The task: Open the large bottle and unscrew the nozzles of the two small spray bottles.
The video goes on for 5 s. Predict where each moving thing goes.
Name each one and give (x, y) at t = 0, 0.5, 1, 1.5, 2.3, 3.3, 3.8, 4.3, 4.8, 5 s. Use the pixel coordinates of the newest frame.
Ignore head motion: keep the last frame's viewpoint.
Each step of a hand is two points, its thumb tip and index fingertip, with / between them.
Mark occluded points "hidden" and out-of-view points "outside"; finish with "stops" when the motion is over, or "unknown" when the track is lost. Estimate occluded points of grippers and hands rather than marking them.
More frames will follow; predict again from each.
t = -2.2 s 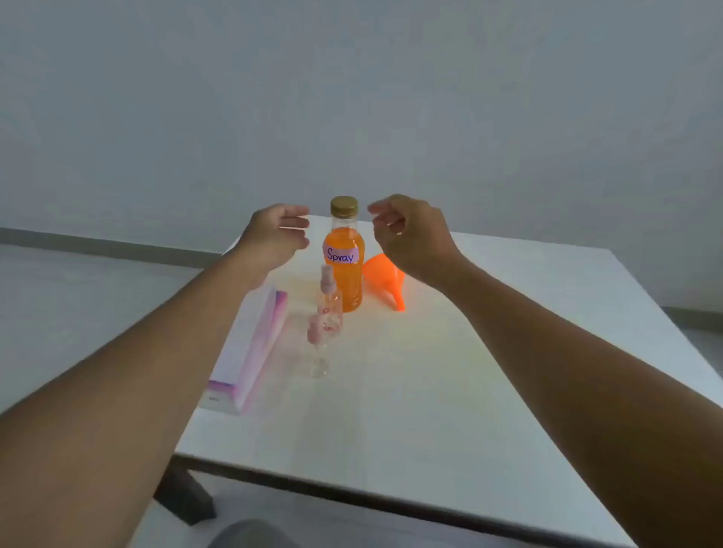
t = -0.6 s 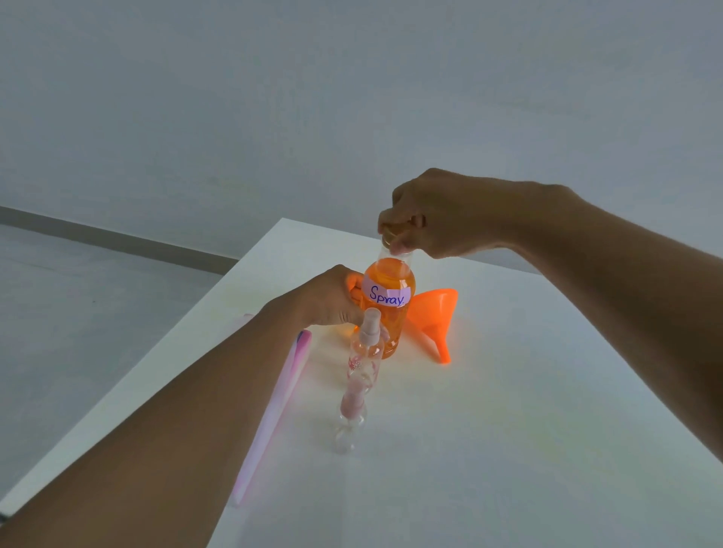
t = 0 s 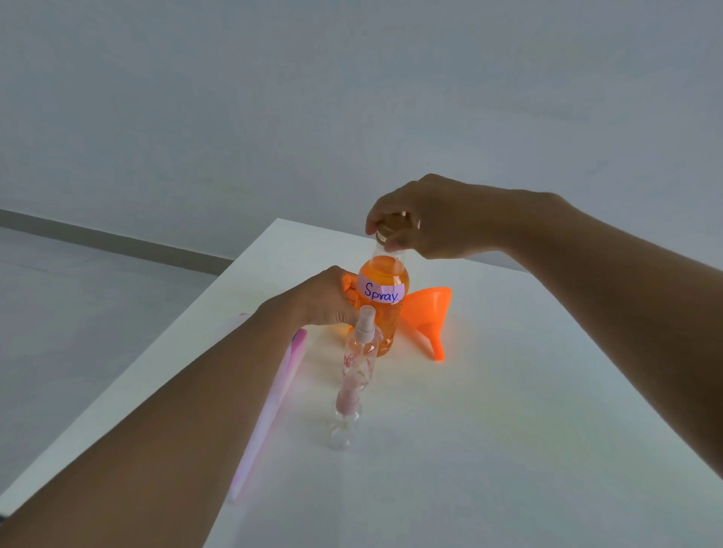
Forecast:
gold bottle cap: (391, 227) (449, 298) (415, 371) stops
small clear bottle with red pattern: (359, 360) (359, 360) (359, 360) (344, 320) (573, 434) (566, 464) (593, 473) (570, 473) (612, 484) (720, 507)
pale pink spray nozzle with long tube: (365, 323) (365, 323) (365, 323) (370, 300) (653, 431) (634, 450) (646, 455) (655, 466) outside outside
left hand: (383, 326)/(382, 308) (374, 329)/(373, 318) (324, 352)/(344, 317) (369, 345)/(348, 312) (631, 478)/(596, 443) (619, 492)/(586, 458) (633, 493)/(616, 460) (600, 496)/(581, 457) (641, 494)/(605, 460) outside/(706, 479)
right hand: (387, 240)/(374, 235) (430, 317)/(440, 298) (414, 381)/(413, 377) (457, 403)/(445, 389) (639, 436)/(632, 457) (633, 468)/(616, 413) (643, 484)/(630, 423) (644, 476)/(639, 460) outside outside

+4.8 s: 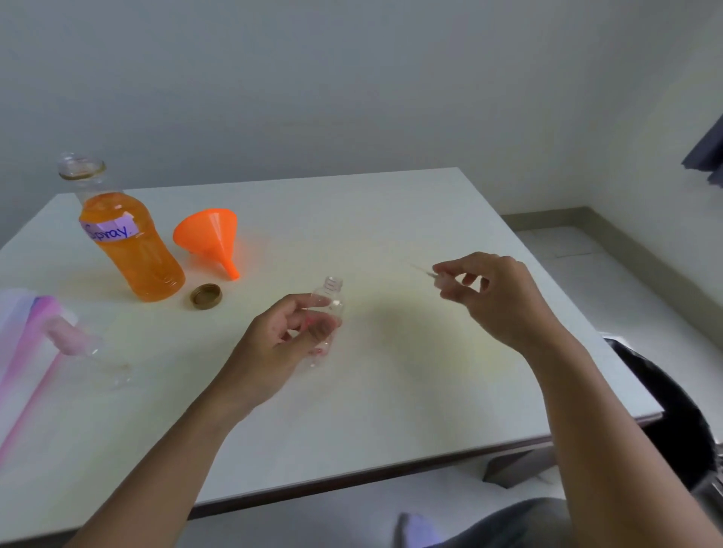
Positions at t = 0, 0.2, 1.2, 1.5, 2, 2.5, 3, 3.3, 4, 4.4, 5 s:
small clear bottle with red pattern: (323, 319) (406, 304) (449, 287) (446, 282) stops
pale pink spray nozzle with long tube: (446, 281) (478, 283) (477, 278) stops
small plain clear bottle: (105, 362) (105, 362) (105, 362) (105, 362) (105, 362) (111, 351) (264, 344) (267, 347) (271, 333) (275, 337) (276, 346)
pink spray nozzle with tube: (68, 337) (68, 337) (68, 337) (68, 337) (68, 337) (81, 324) (306, 319) (313, 314) (313, 305) (319, 312) (320, 332)
left hand: (335, 316)/(332, 304) (418, 310)/(404, 289) (450, 315)/(433, 288) (440, 327)/(416, 278) (215, 370)/(184, 344) (147, 334)/(108, 324) (291, 360)/(280, 315) (288, 349)/(290, 327) (285, 335)/(293, 316) (287, 338)/(294, 320) (290, 345)/(300, 329)
right hand: (442, 283)/(434, 272) (477, 283)/(473, 280) (471, 286)/(479, 297) (480, 302)/(492, 297) (330, 385)/(323, 350) (278, 389)/(283, 336) (283, 325)/(295, 322) (301, 323)/(307, 325) (307, 316)/(307, 282) (310, 312)/(314, 292) (315, 319)/(318, 327)

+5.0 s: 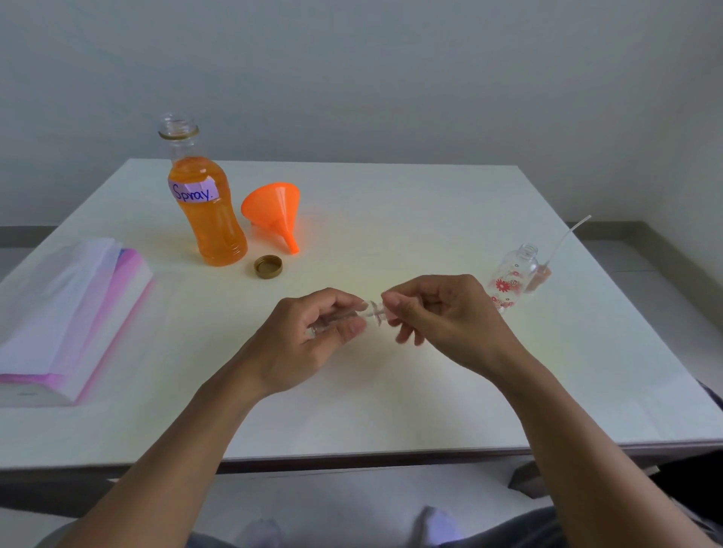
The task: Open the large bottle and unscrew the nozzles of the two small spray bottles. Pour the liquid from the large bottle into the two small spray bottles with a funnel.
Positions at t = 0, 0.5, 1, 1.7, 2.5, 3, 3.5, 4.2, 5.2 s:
large bottle labeled Spray: (203, 194) (203, 194) (203, 194) (203, 194) (203, 194) (203, 196) (205, 203) (293, 247) (283, 202)
orange plastic funnel: (273, 210) (273, 210) (273, 210) (273, 210) (273, 210) (272, 206) (323, 140) (421, 205) (410, 221)
small plain clear bottle: (345, 319) (343, 298) (368, 289) (395, 294) stops
pink spray nozzle with tube: (396, 308) (452, 285) (421, 275) (425, 275) (420, 276) (420, 276) (420, 276) (420, 276) hidden
left hand: (360, 319)/(366, 305) (340, 296)/(351, 296) (387, 305)/(373, 278) (407, 331)/(386, 276) (228, 230)/(171, 205) (223, 207)/(184, 191) (230, 223)/(190, 198) (310, 274)/(284, 236) (285, 244)/(265, 182)
right hand: (388, 296)/(387, 305) (438, 287)/(430, 271) (422, 268)/(423, 256) (423, 293)/(438, 257) (296, 278)/(290, 252) (245, 214)/(284, 199) (289, 156)/(363, 106) (391, 237)/(451, 168) (380, 266)/(436, 184)

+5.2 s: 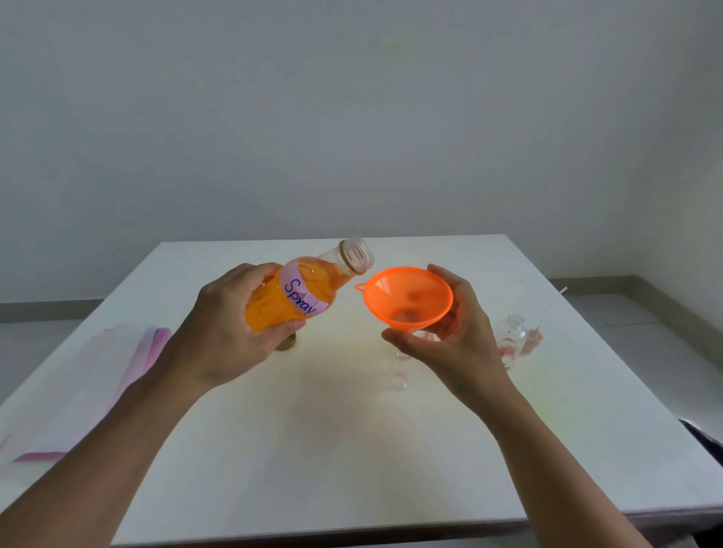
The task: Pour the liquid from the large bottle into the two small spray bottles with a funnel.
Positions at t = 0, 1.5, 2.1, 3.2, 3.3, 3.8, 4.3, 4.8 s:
large bottle labeled Spray: (300, 289) (316, 280) (314, 277) (321, 276) stops
left hand: (302, 325)/(286, 273) (301, 309)/(298, 251) (299, 308)/(297, 249) (301, 306)/(300, 248) stops

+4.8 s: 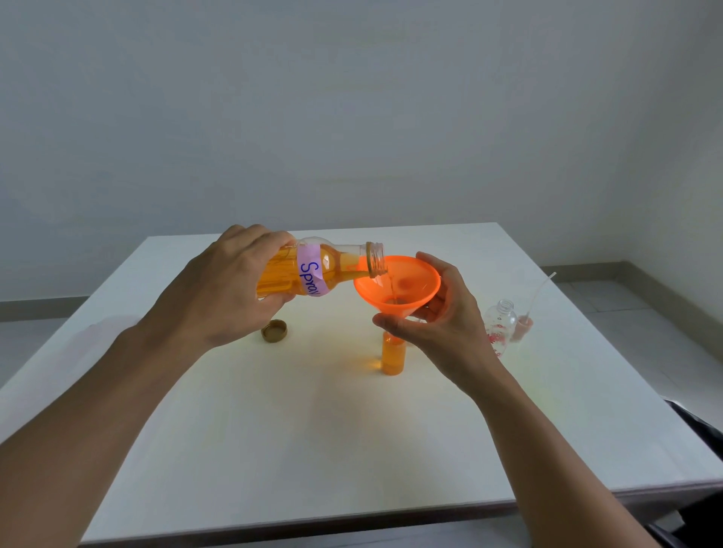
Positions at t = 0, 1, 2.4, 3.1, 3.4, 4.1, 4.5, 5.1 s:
large bottle labeled Spray: (311, 269) (307, 266) (330, 263) (409, 243) (418, 238) (433, 244) stops
orange plastic funnel: (398, 288) (403, 280) (519, 222) (536, 250) (525, 258) (513, 269) stops
left hand: (292, 297)/(290, 239) (314, 300)/(291, 251) (339, 297)/(314, 252) (419, 275)/(391, 225) (424, 271)/(399, 219) (414, 268)/(414, 218) (406, 267)/(411, 216) (405, 265)/(411, 213)
right hand: (376, 324)/(416, 255) (382, 313)/(423, 247) (485, 257)/(551, 204) (509, 275)/(568, 221) (498, 287)/(555, 228) (487, 300)/(541, 238) stops

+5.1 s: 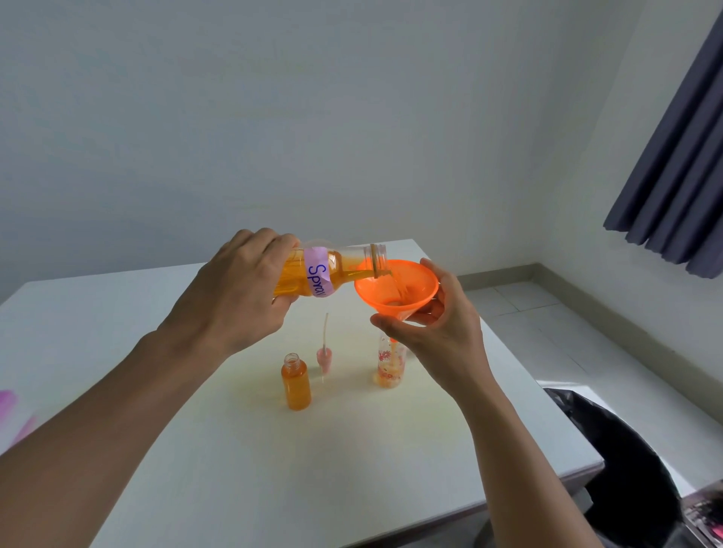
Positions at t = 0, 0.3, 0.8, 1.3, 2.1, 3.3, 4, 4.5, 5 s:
left hand: (292, 296)/(292, 244) (289, 298)/(290, 246) (291, 296)/(290, 242) (291, 300)/(288, 244) (288, 298)/(288, 243) (288, 294)/(287, 237) (290, 295)/(290, 239) (301, 299)/(292, 243) (309, 302)/(287, 256)

